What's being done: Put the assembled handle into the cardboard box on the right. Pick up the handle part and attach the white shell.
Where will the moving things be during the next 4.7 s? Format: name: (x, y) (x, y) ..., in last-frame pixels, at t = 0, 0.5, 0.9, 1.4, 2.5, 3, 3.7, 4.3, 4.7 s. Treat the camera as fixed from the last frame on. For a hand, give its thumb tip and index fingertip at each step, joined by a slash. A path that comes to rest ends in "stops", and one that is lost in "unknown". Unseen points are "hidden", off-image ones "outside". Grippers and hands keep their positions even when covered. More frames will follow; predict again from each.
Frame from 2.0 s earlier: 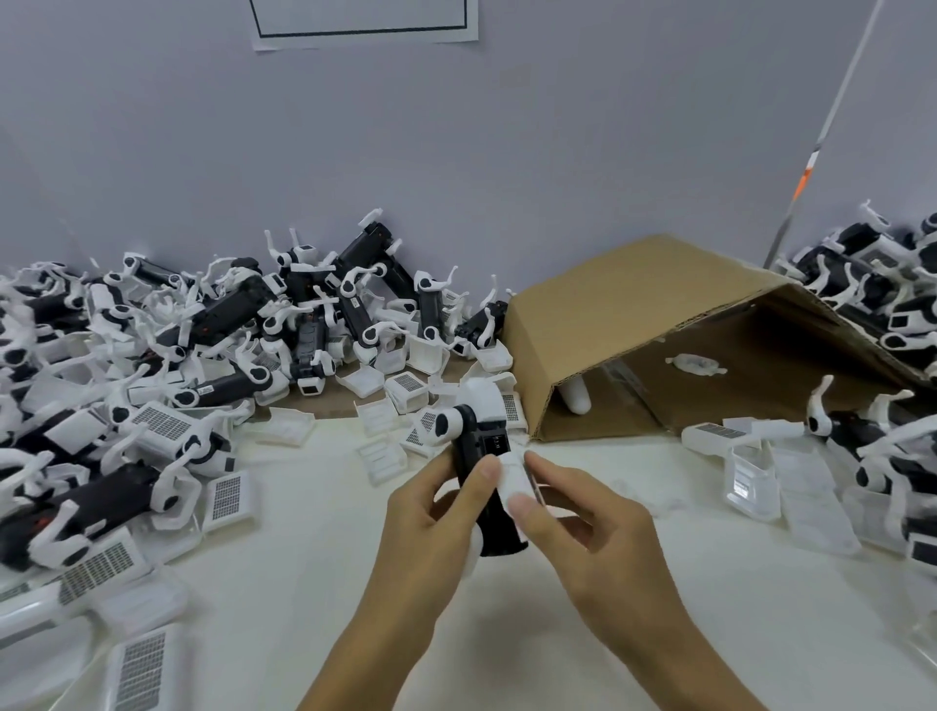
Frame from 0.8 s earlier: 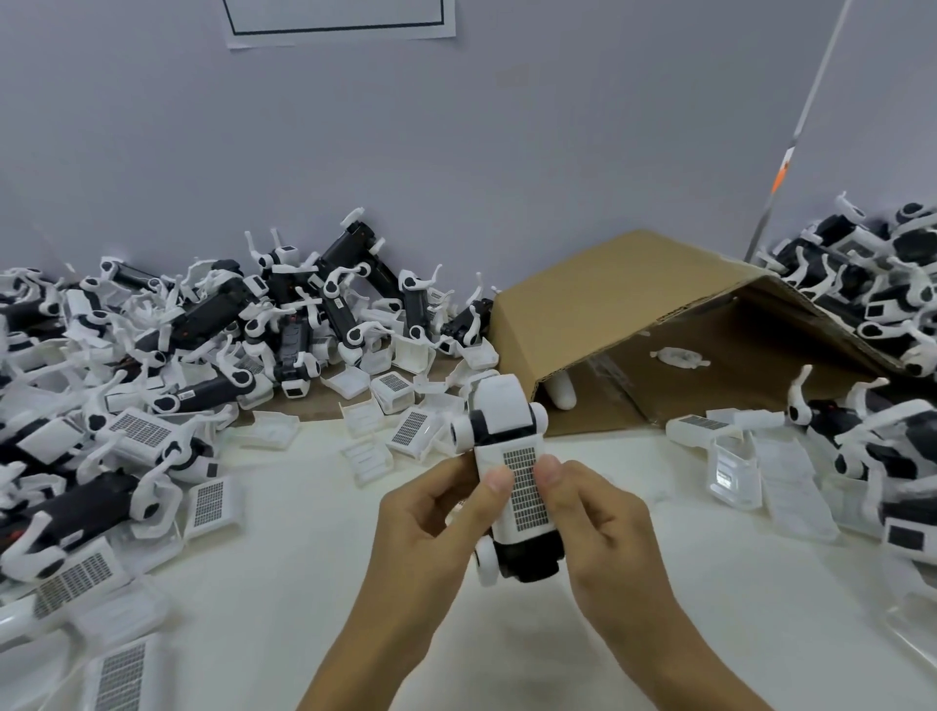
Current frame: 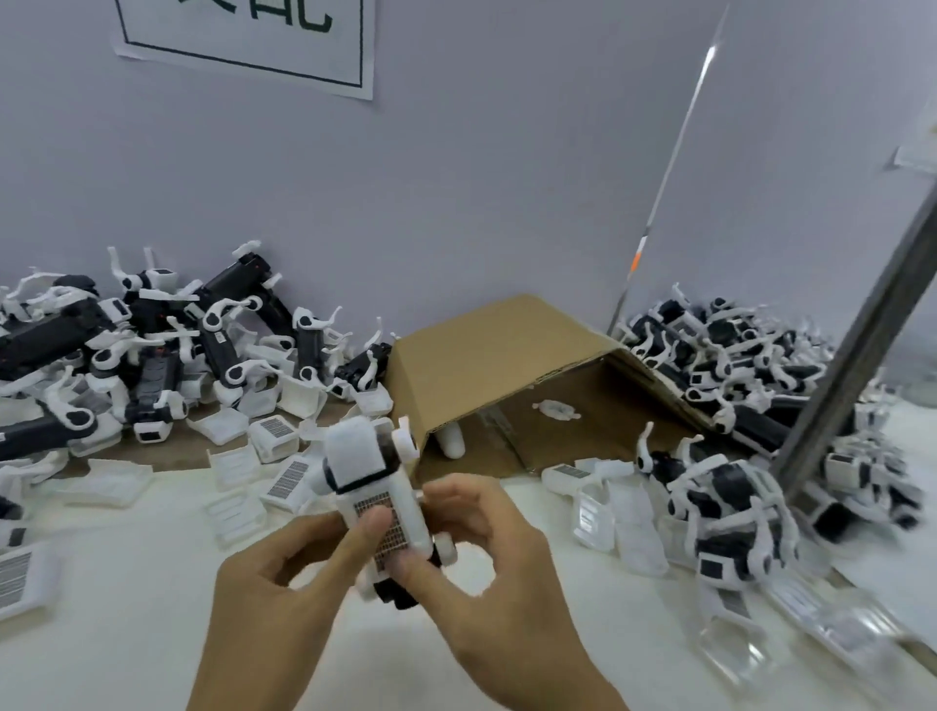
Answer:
black handle with white legs: (376, 510) (707, 248) hidden hidden hidden hidden hidden hidden hidden
black handle with white legs: outside outside outside outside (309, 501) (310, 504) (339, 552) (332, 540) (280, 513)
left hand: (385, 527)/(378, 516) (387, 533)/(421, 516) (318, 503)/(341, 505) outside (293, 494)/(296, 491) (325, 499)/(351, 489) (302, 585)/(336, 491) (373, 563)/(315, 517) (257, 493)/(330, 489)
right hand: (384, 565)/(408, 500) (696, 333)/(723, 302) (359, 548)/(343, 576) (316, 572)/(305, 593) (304, 567)/(333, 504) (321, 566)/(337, 514) (288, 612)/(340, 493) (428, 497)/(388, 483) (259, 649)/(291, 553)

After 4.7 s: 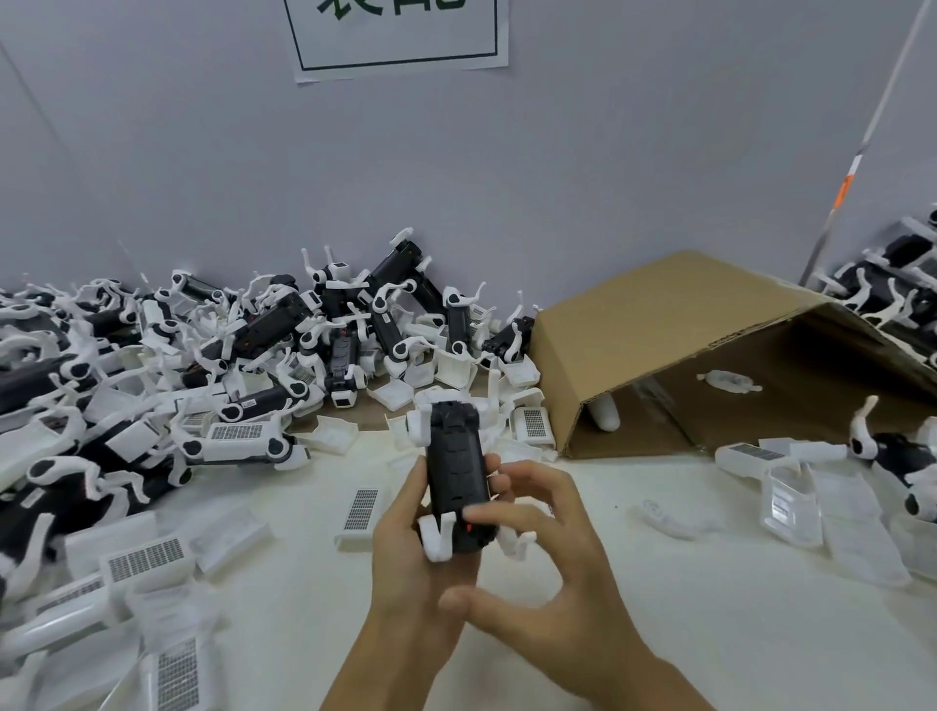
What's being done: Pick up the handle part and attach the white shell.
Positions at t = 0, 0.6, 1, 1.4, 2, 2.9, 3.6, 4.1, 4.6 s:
black handle with white legs: (457, 472) (452, 474) (455, 477) (454, 477) (408, 479) (477, 484) (525, 494) (511, 478) (884, 320)
white shell with grid panel: hidden hidden hidden hidden (549, 483) (503, 484) (527, 503) (515, 490) (874, 369)
left hand: (430, 454)/(491, 454) (436, 453)/(499, 457) (437, 454)/(502, 456) (432, 461)/(496, 461) (425, 456)/(421, 455) (498, 465)/(504, 435) (519, 483)/(527, 443) (523, 470)/(513, 437) (547, 501)/(574, 475)
right hand: (446, 588)/(464, 509) (456, 560)/(461, 525) (456, 563)/(461, 528) (453, 562)/(458, 505) (534, 504)/(546, 467) (482, 527)/(508, 441) (543, 480)/(520, 485) (522, 475)/(507, 441) (856, 360)/(911, 343)

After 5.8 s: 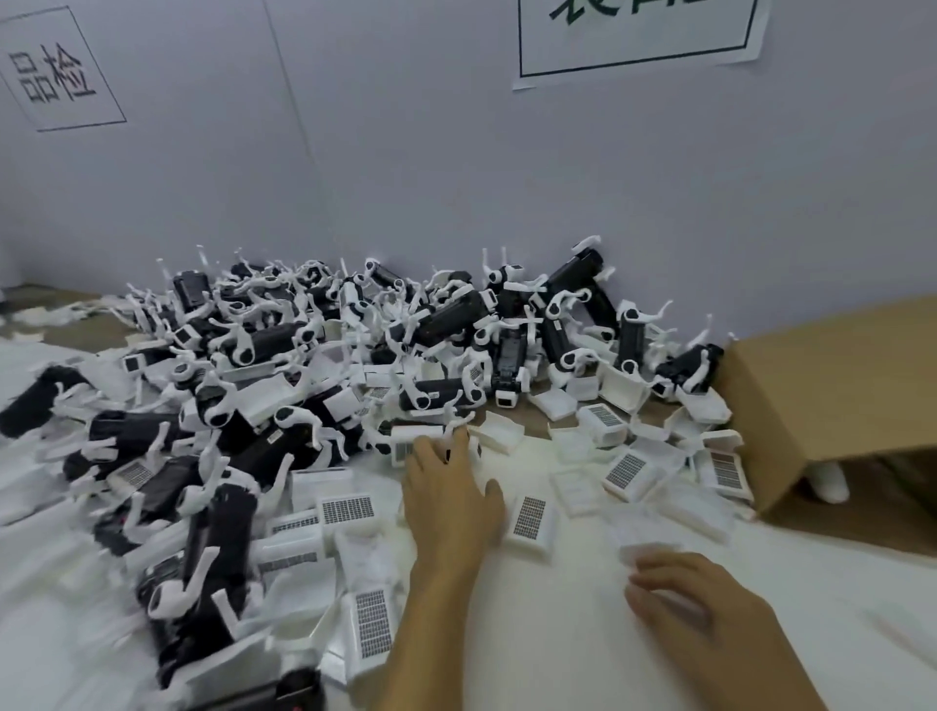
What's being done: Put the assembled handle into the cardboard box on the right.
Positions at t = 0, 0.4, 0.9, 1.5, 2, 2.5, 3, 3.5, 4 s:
black handle with white legs: (425, 443) (441, 453) (562, 435) (772, 546) (756, 541) (737, 552) (771, 579) (748, 509) (754, 545)
left hand: (489, 467)/(455, 419) (482, 448)/(470, 457) (496, 401)/(512, 399) (713, 511)/(727, 518) (703, 513)/(705, 511) (618, 560)/(661, 491) (637, 584)/(682, 499) (693, 520)/(668, 485) (649, 500)/(710, 522)
right hand: (632, 618)/(634, 610) (629, 613)/(630, 613) (633, 589)/(641, 542) (673, 596)/(720, 502) (626, 599)/(683, 516) (650, 612)/(715, 496) (664, 595)/(710, 508) (813, 525)/(710, 522) (654, 606)/(687, 505)

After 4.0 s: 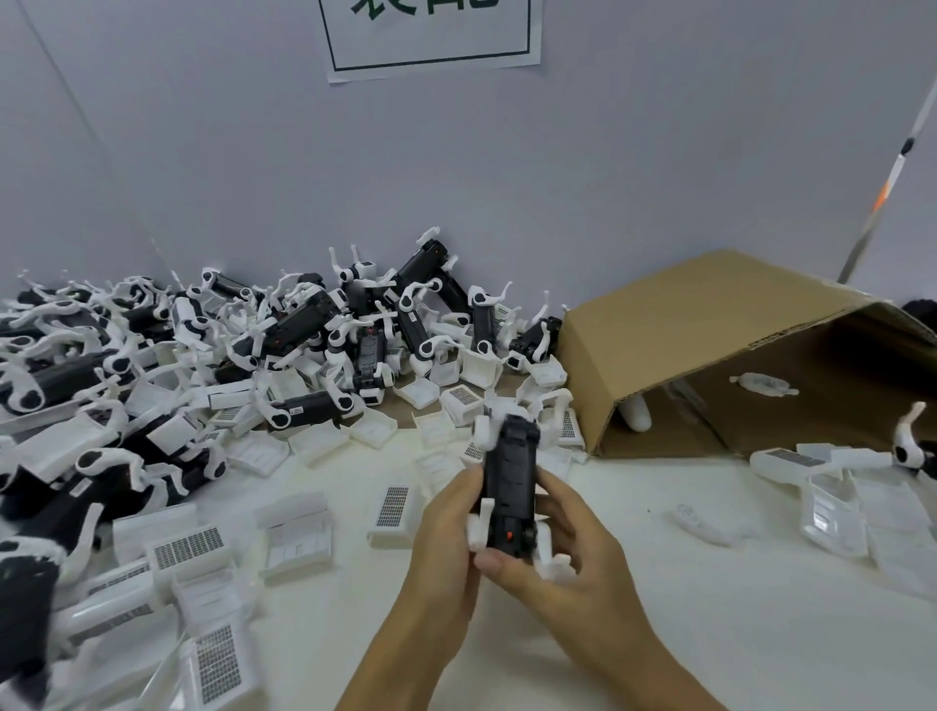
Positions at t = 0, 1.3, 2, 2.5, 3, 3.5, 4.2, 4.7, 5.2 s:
black handle with white legs: (511, 481) (502, 484) (532, 491) (548, 499) (536, 483) (534, 485) (547, 493) (548, 493) (525, 461)
white shell with grid panel: (392, 513) (392, 513) (431, 452) (495, 458) (525, 488) (527, 491) (548, 502) (547, 500) (526, 472)
left hand: (482, 464)/(532, 471) (473, 462)/(502, 459) (447, 460)/(429, 427) (504, 475)/(485, 430) (555, 507)/(531, 461) (566, 508)/(518, 455) (531, 477)/(532, 446) (545, 494)/(513, 448) (516, 475)/(497, 472)
right hand: (481, 556)/(512, 461) (520, 552)/(504, 462) (537, 498)/(526, 480) (517, 505)/(527, 476) (565, 472)/(554, 430) (551, 475)/(541, 442) (549, 475)/(545, 424) (556, 478)/(547, 442) (516, 508)/(562, 410)

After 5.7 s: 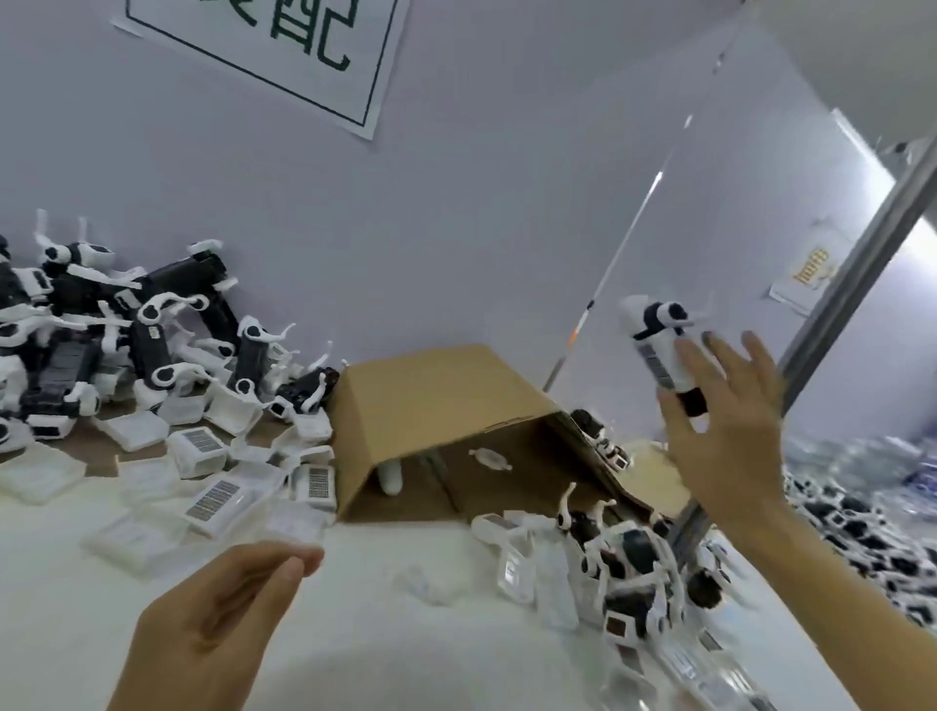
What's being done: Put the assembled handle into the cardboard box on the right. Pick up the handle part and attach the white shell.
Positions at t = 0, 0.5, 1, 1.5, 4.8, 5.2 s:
black handle with white legs: outside outside outside outside (243, 536) (206, 547)
left hand: (301, 579)/(318, 569) (203, 525)/(218, 532) outside outside (266, 593)/(208, 534) (181, 563)/(252, 553)
right hand: (657, 389)/(686, 344) (257, 565)/(257, 575) (157, 614)/(143, 630) (149, 611)/(135, 629) (304, 572)/(263, 532) (172, 669)/(216, 564)

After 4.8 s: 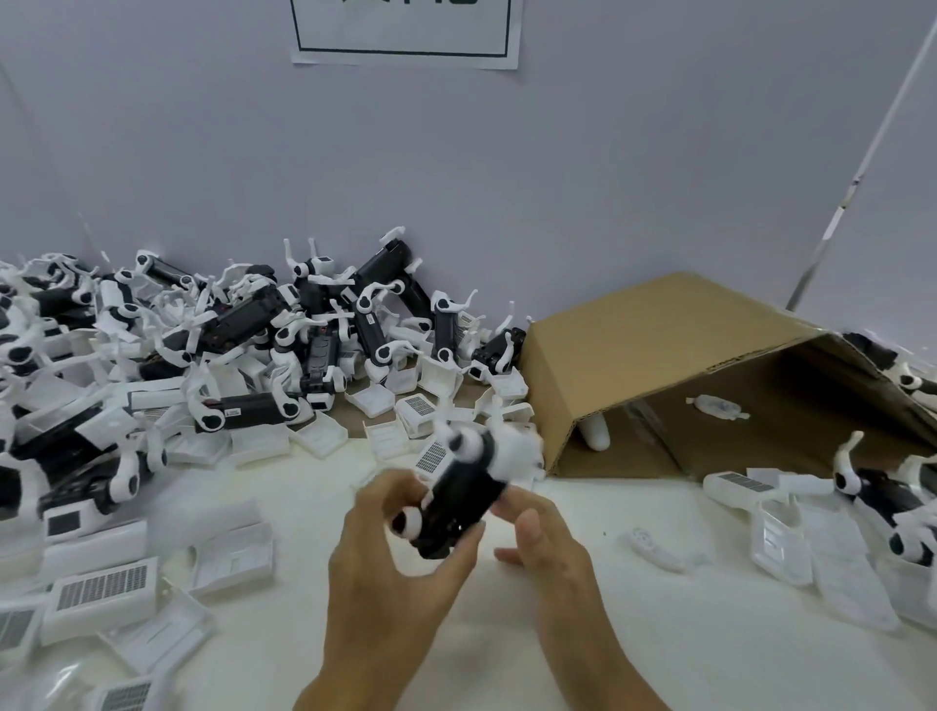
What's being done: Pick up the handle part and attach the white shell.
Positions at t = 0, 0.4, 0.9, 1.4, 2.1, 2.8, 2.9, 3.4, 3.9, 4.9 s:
black handle with white legs: (461, 491) (434, 499) (442, 515) (441, 514) (401, 491) (431, 480) (460, 500) (454, 500) (467, 513) (478, 525)
white shell with grid panel: (500, 485) (500, 485) (500, 485) (500, 485) (500, 485) (509, 532) (521, 528) (490, 516) (487, 516) (480, 532)
left hand: (491, 544)/(432, 488) (417, 512)/(473, 507) (420, 488)/(483, 506) (418, 490)/(481, 499) (386, 493)/(431, 472) (433, 498)/(415, 461) (471, 518)/(461, 481) (465, 504)/(464, 473) (476, 510)/(484, 484) (466, 509)/(488, 500)
right hand: (522, 531)/(478, 488) (424, 604)/(443, 515) (427, 602)/(446, 570) (430, 596)/(439, 556) (509, 488)/(499, 450) (534, 486)/(511, 496) (537, 482)/(506, 492) (492, 511)/(491, 491) (481, 523)/(495, 473) (499, 519)/(472, 519)

